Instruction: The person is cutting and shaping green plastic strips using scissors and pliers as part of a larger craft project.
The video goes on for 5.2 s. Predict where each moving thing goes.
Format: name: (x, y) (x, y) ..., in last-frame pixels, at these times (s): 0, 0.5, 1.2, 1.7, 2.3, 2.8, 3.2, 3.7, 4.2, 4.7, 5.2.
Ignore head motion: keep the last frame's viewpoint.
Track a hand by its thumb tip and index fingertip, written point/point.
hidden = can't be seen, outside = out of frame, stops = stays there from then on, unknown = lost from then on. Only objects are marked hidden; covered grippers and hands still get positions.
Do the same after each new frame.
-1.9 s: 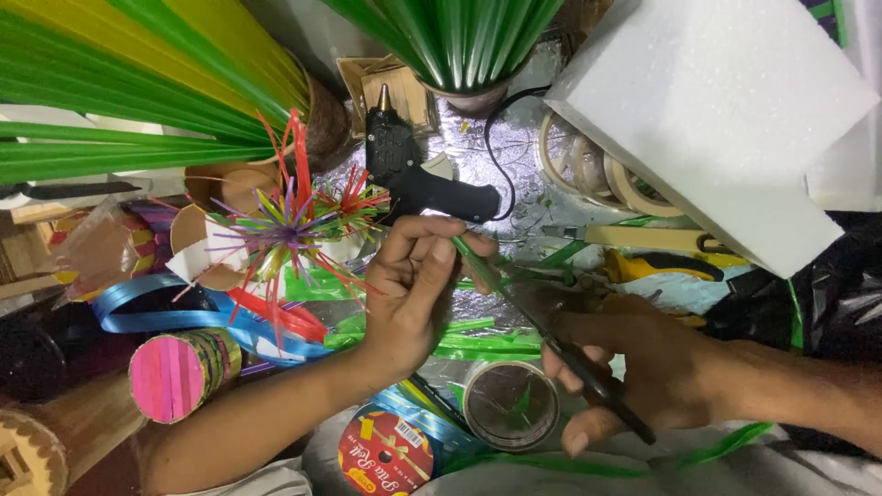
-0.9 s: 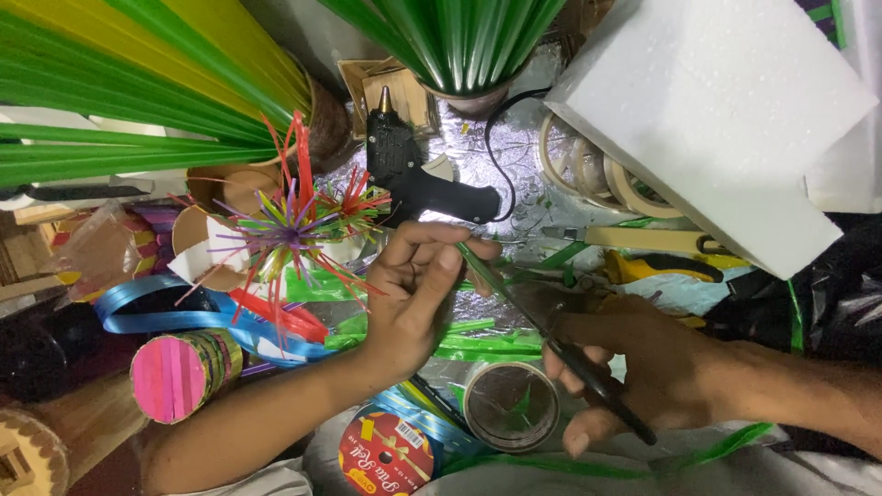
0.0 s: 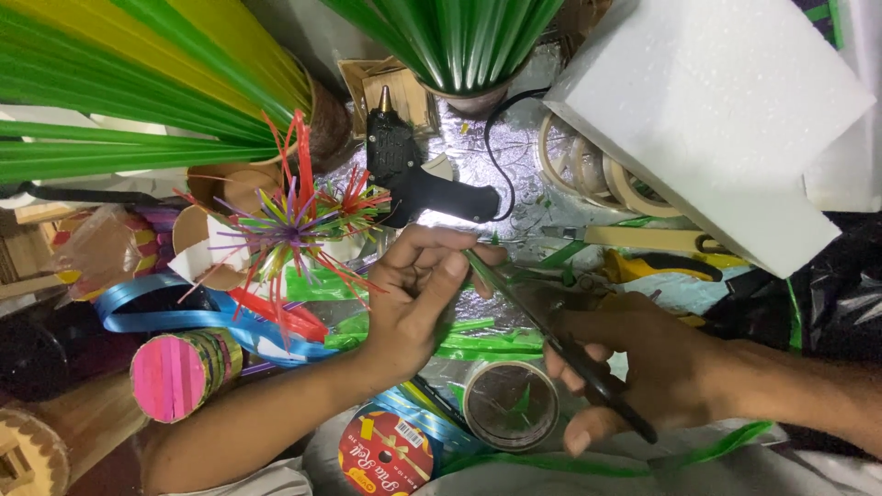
left hand: (461, 260)/(474, 247) (462, 262)/(475, 247) (467, 263)/(480, 254) (473, 269)/(482, 255) (473, 269)/(486, 259) (477, 271)/(488, 265) (482, 276)/(489, 263) (441, 253)/(447, 237) (444, 250)/(442, 235) (442, 249)/(447, 233) (452, 251)/(457, 240)
right hand: (566, 440)/(560, 381) (563, 443)/(561, 380) (562, 442)/(559, 379) (565, 439)/(562, 378) (566, 437)/(557, 374) (567, 437)/(557, 375) (566, 443)/(558, 377) (586, 447)/(550, 384) (580, 453)/(550, 389) (577, 445)/(548, 382) (572, 447)/(553, 385)

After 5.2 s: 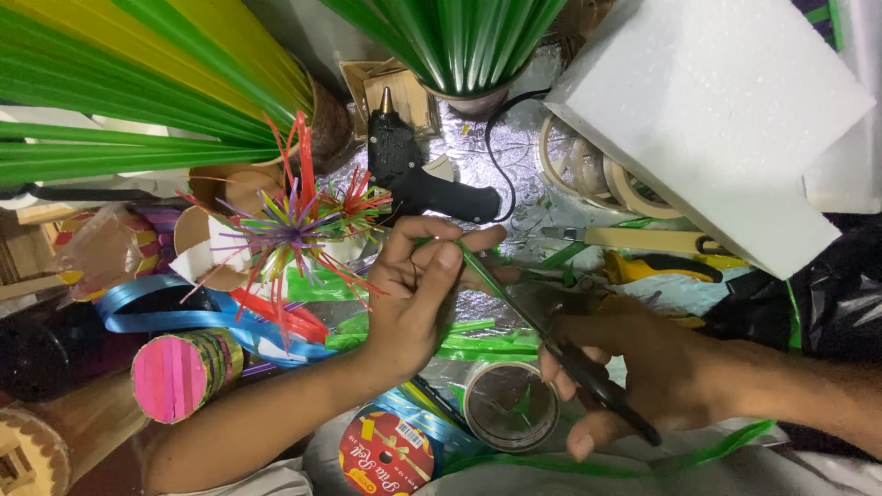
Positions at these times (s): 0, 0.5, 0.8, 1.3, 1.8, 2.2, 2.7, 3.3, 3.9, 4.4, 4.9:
left hand: (452, 252)/(457, 241) (454, 252)/(459, 241) (454, 253)/(462, 241) (460, 256)/(466, 236) (469, 264)/(469, 235) (471, 265)/(472, 238) (465, 261)/(471, 241) (466, 260)/(471, 241) (459, 258)/(471, 239) (460, 258)/(472, 240) (467, 259)/(473, 243)

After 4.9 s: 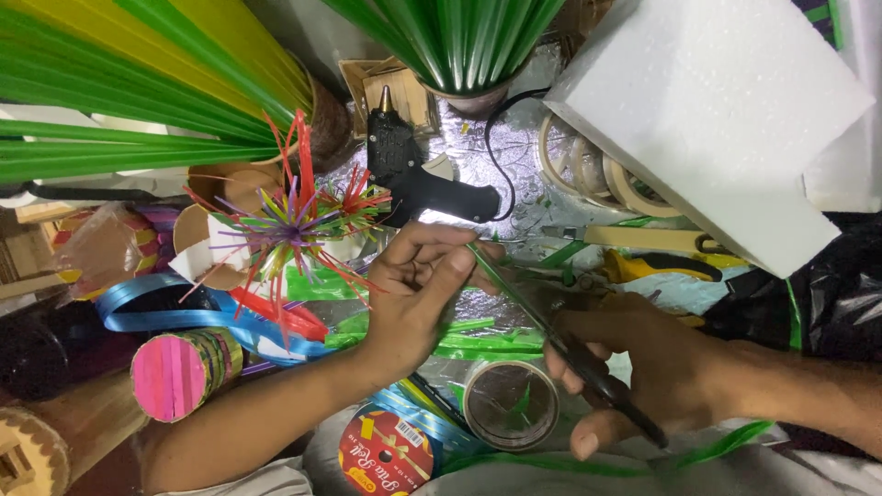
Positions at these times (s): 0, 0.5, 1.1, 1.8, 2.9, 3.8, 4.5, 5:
black-handled scissors: (566, 350) (568, 353) (566, 350) (568, 351) (565, 349) (557, 351) (567, 318) (568, 309)
short green plastic strip: (487, 266) (485, 266) (487, 266) (489, 269) (489, 270) (493, 271) (494, 239) (496, 235)
left hand: (467, 258)/(472, 242) (459, 258)/(468, 243) (462, 256)/(471, 241) (467, 260)/(473, 246) (468, 260)/(477, 242) (468, 256)/(484, 245) (452, 217)/(471, 197) (461, 217)/(483, 196)
right hand: (575, 443)/(567, 386) (585, 450)/(572, 389) (578, 444)/(563, 381) (586, 447)/(564, 382) (581, 445)/(565, 381) (552, 441)/(556, 387) (554, 431)/(552, 349) (560, 408)/(563, 336)

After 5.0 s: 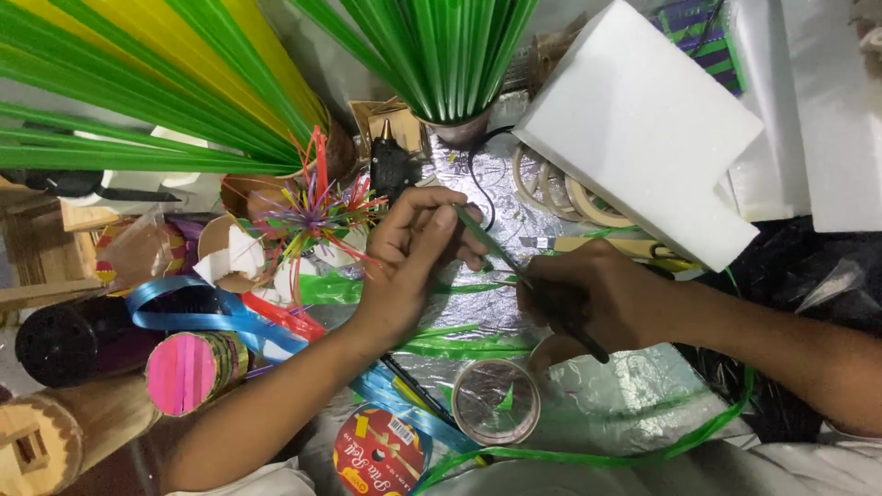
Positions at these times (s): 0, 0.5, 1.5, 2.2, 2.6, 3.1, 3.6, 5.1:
black-handled scissors: (536, 292) (540, 296) (565, 272) (571, 243) (547, 289) (536, 292) stops
short green plastic strip: (474, 229) (475, 230) (513, 190) (529, 148) (488, 224) (480, 240) (485, 240) (485, 234)
yellow-and-black pliers: hidden hidden (505, 297) (486, 297) stops
left hand: (445, 212)/(463, 199) (432, 207)/(461, 186) (404, 336)/(430, 290) (519, 288)/(522, 284) (477, 246)/(494, 215) (454, 226)/(478, 213) (463, 221)/(483, 212) (463, 217)/(491, 206)
right hand: (531, 376)/(533, 317) (537, 378)/(539, 315) (567, 369)/(558, 303) (540, 331)/(545, 275) (545, 381)/(542, 328) (537, 369)/(522, 309) (536, 365)/(524, 308) (530, 365)/(526, 307)

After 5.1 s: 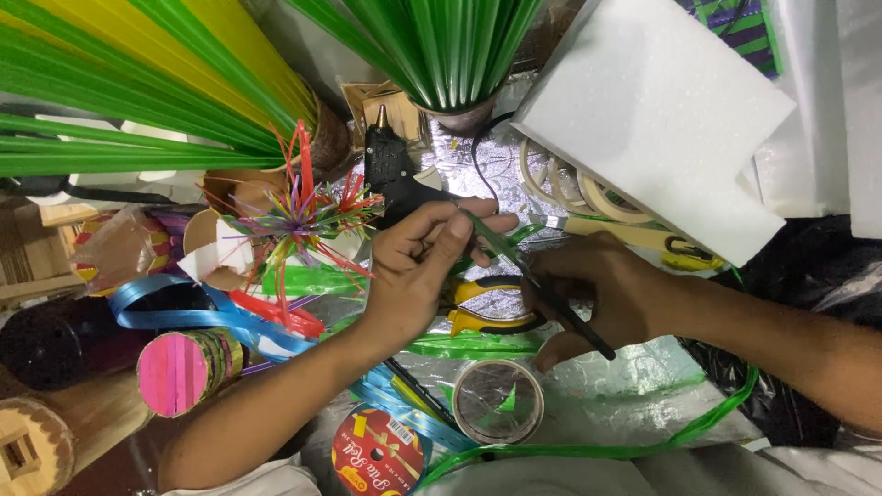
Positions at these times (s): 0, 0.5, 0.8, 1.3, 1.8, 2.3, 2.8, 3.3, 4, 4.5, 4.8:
short green plastic strip: (489, 236) (488, 234) (490, 235) (489, 241) (488, 239) (490, 238) (489, 238) (489, 239) (462, 223) stops
left hand: (466, 218)/(496, 204) (465, 216)/(493, 203) (463, 219)/(494, 208) (465, 222)/(496, 222) (465, 223)/(495, 218) (468, 223)/(498, 220) (470, 222)/(501, 216) (468, 223)/(497, 215) (443, 216)/(468, 195) (439, 217)/(453, 191) (440, 221)/(455, 196)
right hand: (535, 375)/(532, 311) (531, 372)/(534, 307) (534, 373)/(531, 305) (534, 374)/(527, 303) (534, 376)/(533, 309) (535, 375)/(536, 307) (531, 371)/(539, 307) (537, 375)/(537, 305) (548, 389)/(539, 318) (556, 393)/(538, 333) (554, 395)/(533, 333)

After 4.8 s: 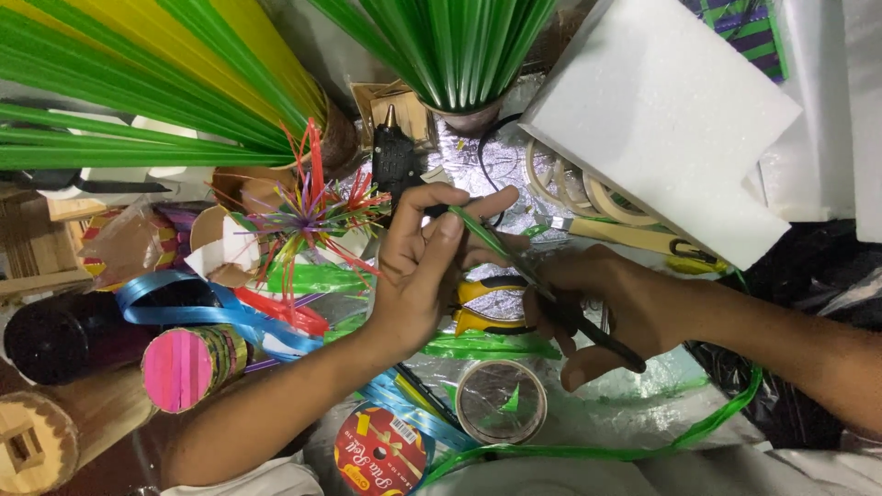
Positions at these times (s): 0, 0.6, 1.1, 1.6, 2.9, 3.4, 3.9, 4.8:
left hand: (448, 219)/(463, 196) (462, 226)/(470, 202) (466, 225)/(471, 203) (454, 220)/(470, 196) (455, 220)/(469, 199) (455, 221)/(469, 199) (447, 217)/(470, 197) (455, 217)/(473, 206)
right hand: (560, 394)/(540, 332) (551, 374)/(546, 323) stops

